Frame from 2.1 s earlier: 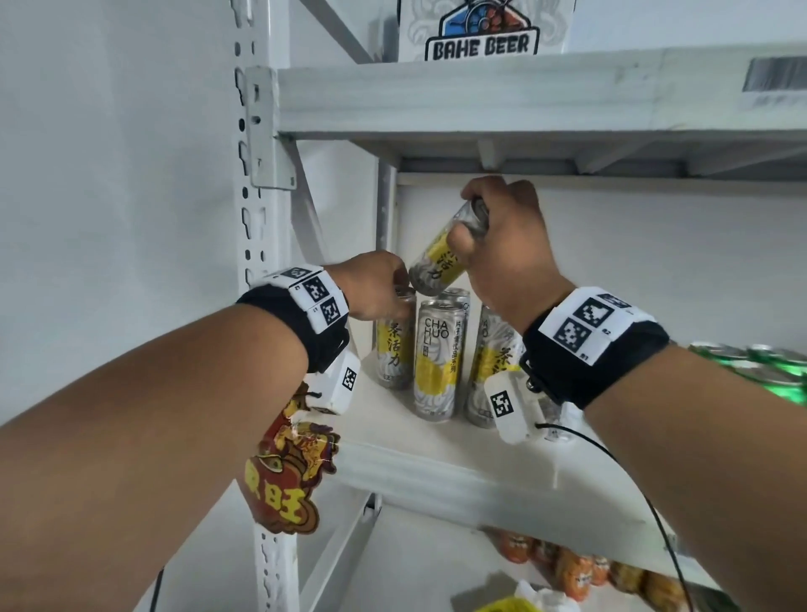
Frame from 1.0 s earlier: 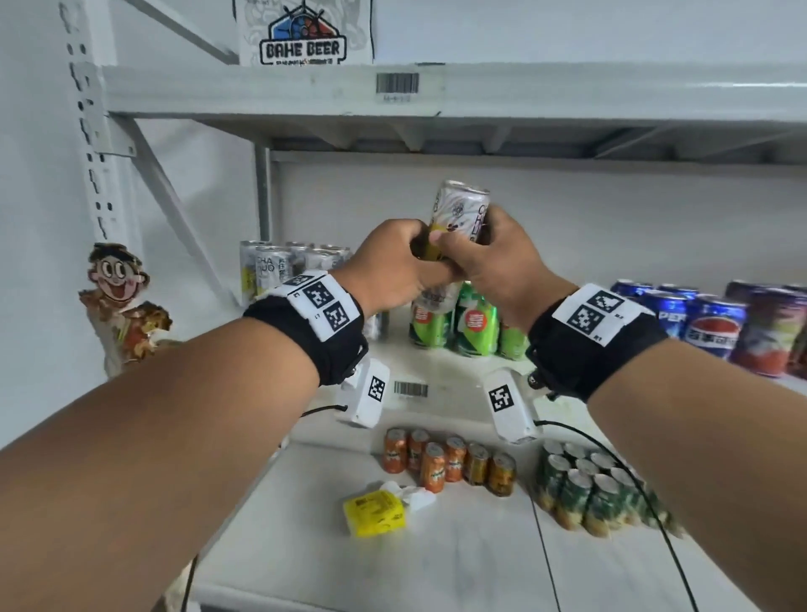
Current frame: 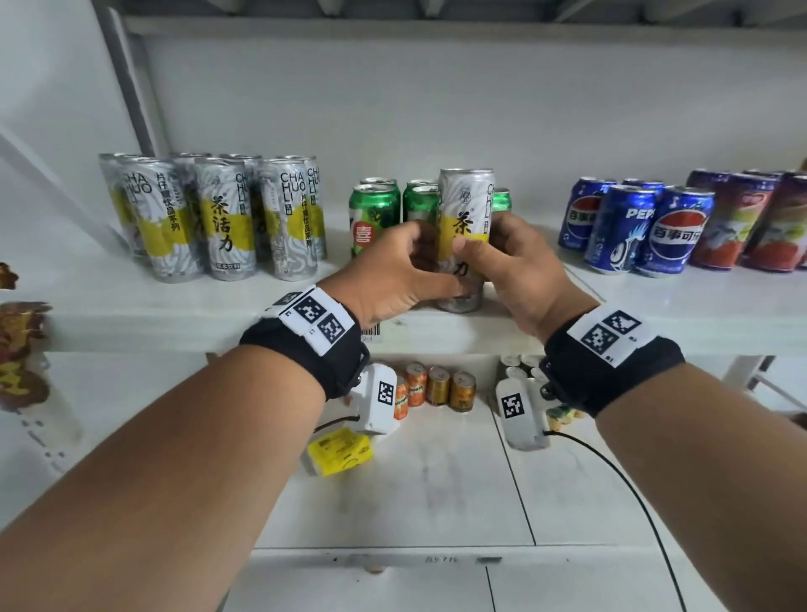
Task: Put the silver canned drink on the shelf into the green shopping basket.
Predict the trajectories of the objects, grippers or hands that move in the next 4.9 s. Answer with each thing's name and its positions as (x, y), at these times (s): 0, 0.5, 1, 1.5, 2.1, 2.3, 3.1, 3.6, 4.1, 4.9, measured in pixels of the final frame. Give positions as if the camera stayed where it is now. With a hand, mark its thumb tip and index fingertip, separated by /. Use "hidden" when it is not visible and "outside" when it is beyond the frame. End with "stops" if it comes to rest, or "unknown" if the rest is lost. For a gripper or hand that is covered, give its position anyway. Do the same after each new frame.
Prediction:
silver and yellow tea can: (463, 240) (463, 237) (462, 237) (458, 243) (460, 229) (451, 237) (465, 235) (474, 236) (475, 230) (483, 233)
right hand: (454, 244)/(459, 227) (463, 240)/(465, 247) (457, 249)/(457, 231) (456, 246)/(454, 234) (459, 244)/(454, 231) (444, 270)/(446, 242) (459, 241)/(453, 245) (462, 243)/(451, 253) (461, 252)/(452, 244) (460, 263)/(455, 238)

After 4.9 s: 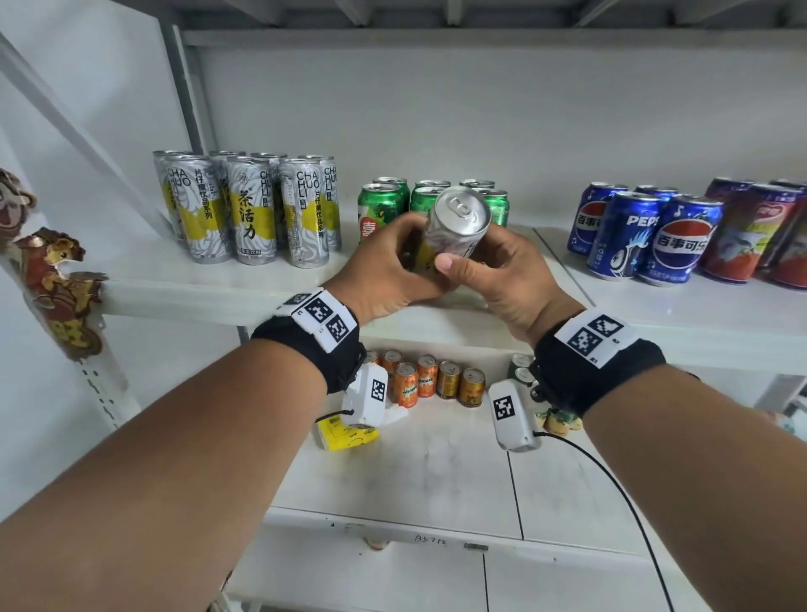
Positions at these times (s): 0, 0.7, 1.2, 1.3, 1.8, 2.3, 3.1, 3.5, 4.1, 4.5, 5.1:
silver and yellow tea can: (451, 232) (363, 236) (182, 220) (141, 205) (127, 203) (135, 211) (149, 210) (156, 209) stops
silver and yellow tea can: (199, 209) (199, 209) (199, 209) (199, 209) (158, 200) (169, 209) (249, 194) (482, 237) (550, 245) (552, 245) (567, 243)
left hand: (457, 283)/(442, 232) (374, 275)/(357, 238) (194, 223)/(167, 144) (162, 206)/(141, 130) (142, 177)/(136, 154) (156, 168)/(151, 156) (277, 193)/(271, 186) (491, 238)/(473, 237) (563, 276)/(537, 251) (558, 295)/(536, 259) (573, 296)/(542, 255)
right hand: (438, 258)/(443, 236) (348, 193)/(368, 177) (161, 172)/(178, 153) (122, 158)/(140, 141) (143, 148)/(163, 145) (156, 175)/(171, 162) (224, 122)/(242, 115) (492, 193)/(509, 187) (564, 243)/(557, 256) (546, 263)/(561, 253) (559, 251)/(555, 232)

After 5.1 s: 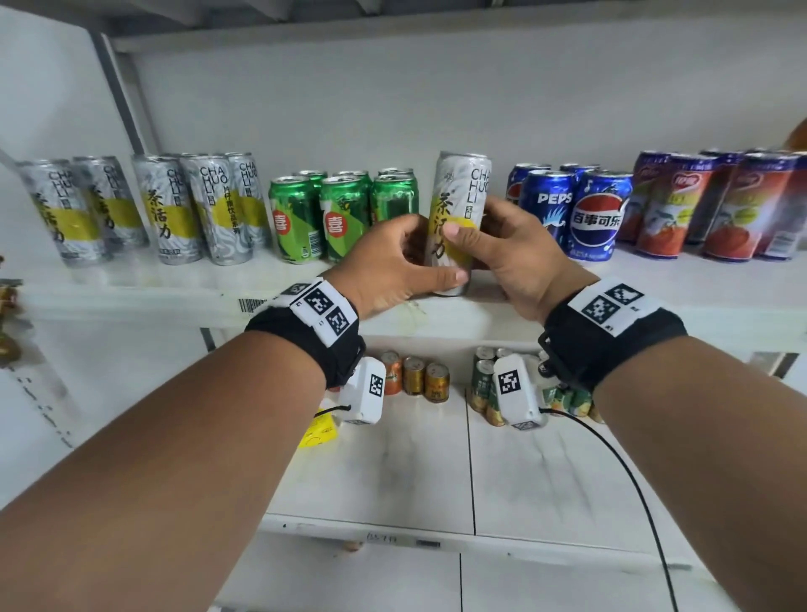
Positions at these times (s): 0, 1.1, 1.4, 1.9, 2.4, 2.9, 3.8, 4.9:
silver and yellow tea can: (456, 223) (450, 216) (448, 224) (453, 215) (445, 218) (449, 222) (455, 223) (326, 202)
left hand: (465, 277)/(446, 238) (458, 280)/(445, 232) (439, 284)/(433, 224) (454, 271)/(449, 240) (458, 269)/(447, 243) (461, 267)/(450, 234) (462, 276)/(440, 244) (341, 254)/(316, 217)
right hand: (449, 231)/(453, 213) (445, 237)/(454, 216) (431, 265)/(452, 220) (453, 220)/(442, 209) (452, 227)/(469, 225) (449, 227)/(445, 225) (443, 225)/(445, 216) (290, 167)/(312, 163)

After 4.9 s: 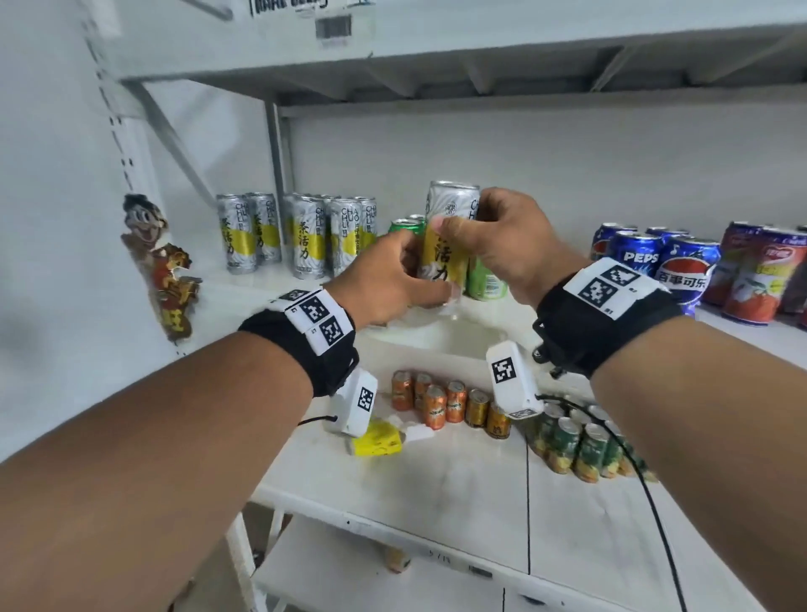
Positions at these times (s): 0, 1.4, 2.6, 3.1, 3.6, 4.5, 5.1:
silver and yellow tea can: (448, 246) (223, 222) (280, 232) (274, 229) (283, 230) (303, 233) (303, 233)
silver and yellow tea can: hidden (280, 226) (307, 223) (302, 228) (324, 222) (560, 276) (560, 268)
left hand: (461, 288)/(439, 257) (237, 207)/(234, 196) (292, 211)/(296, 204) (280, 200)/(295, 181) (333, 227)/(339, 217) (572, 300)/(559, 271) (566, 304)/(555, 285)
right hand: (435, 221)/(446, 218) (272, 213)/(287, 200) (290, 178)/(296, 179) (282, 187)/(288, 185) (312, 175)/(318, 163) (548, 259)/(547, 268) (567, 257)/(561, 279)

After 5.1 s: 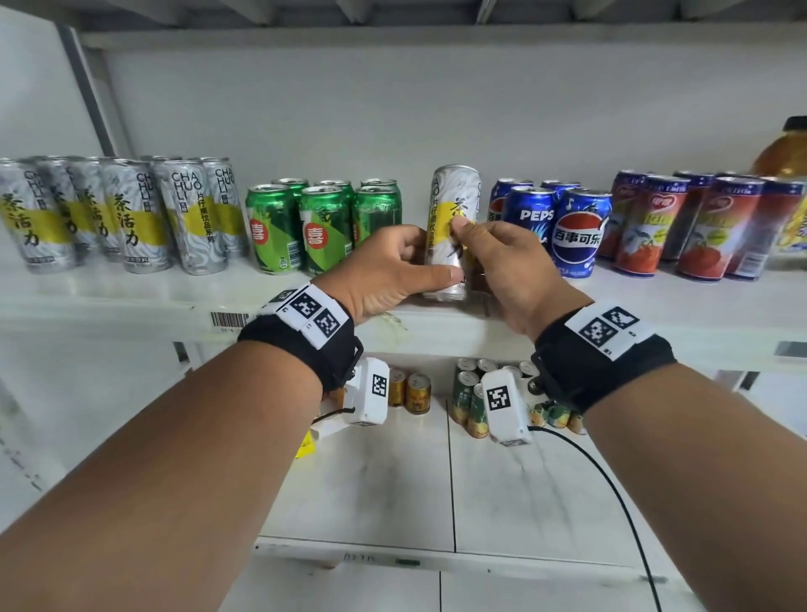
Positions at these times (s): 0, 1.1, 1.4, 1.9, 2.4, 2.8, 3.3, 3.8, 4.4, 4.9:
left hand: (459, 276)/(448, 253) (466, 285)/(452, 251) (465, 289)/(446, 248) (460, 284)/(450, 252) (455, 283)/(448, 253) (463, 281)/(449, 247) (461, 269)/(452, 258) (466, 292)/(450, 251) (467, 279)/(453, 245) (464, 266)/(448, 260)
right hand: (456, 219)/(454, 245) (457, 226)/(451, 234) (453, 221)/(459, 234) (456, 237)/(455, 234) (463, 234)/(458, 237) (450, 234)/(452, 233) (453, 225)/(450, 240) (441, 252)/(451, 226) (459, 240)/(461, 225) (463, 225)/(454, 246)

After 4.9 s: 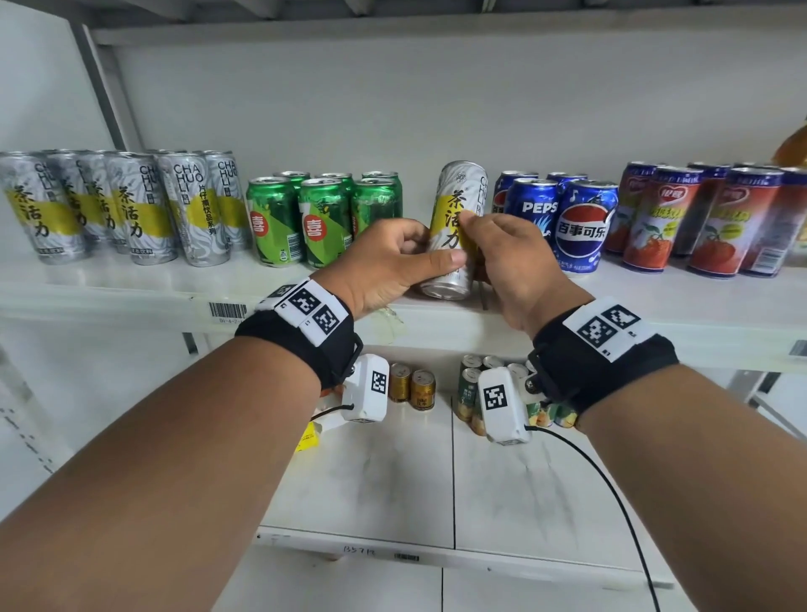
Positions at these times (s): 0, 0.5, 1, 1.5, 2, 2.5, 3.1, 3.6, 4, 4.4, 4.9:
silver and yellow tea can: (455, 230) (441, 229) (411, 223) (156, 197) (42, 198) (83, 212) stops
silver and yellow tea can: (141, 208) (141, 208) (141, 208) (127, 207) (112, 207) (141, 210) (129, 211) (259, 208) (464, 240) (465, 232) (470, 226)
left hand: (461, 257)/(447, 252) (437, 279)/(432, 226) (422, 272)/(413, 229) (150, 196)/(147, 142) (46, 175)/(42, 139) (80, 175)/(83, 153) (38, 156)/(39, 150) (256, 226)/(251, 205) (478, 250)/(468, 233) (475, 276)/(463, 246) (465, 260)/(451, 244)
right hand: (461, 216)/(453, 238) (419, 261)/(445, 220) (382, 215)/(411, 188) (107, 151)/(136, 112) (55, 151)/(79, 141) (76, 166)/(101, 155) (70, 193)/(77, 159) (187, 147)/(206, 131) (446, 170)/(469, 173) (452, 209)/(452, 226) (465, 215)/(459, 237)

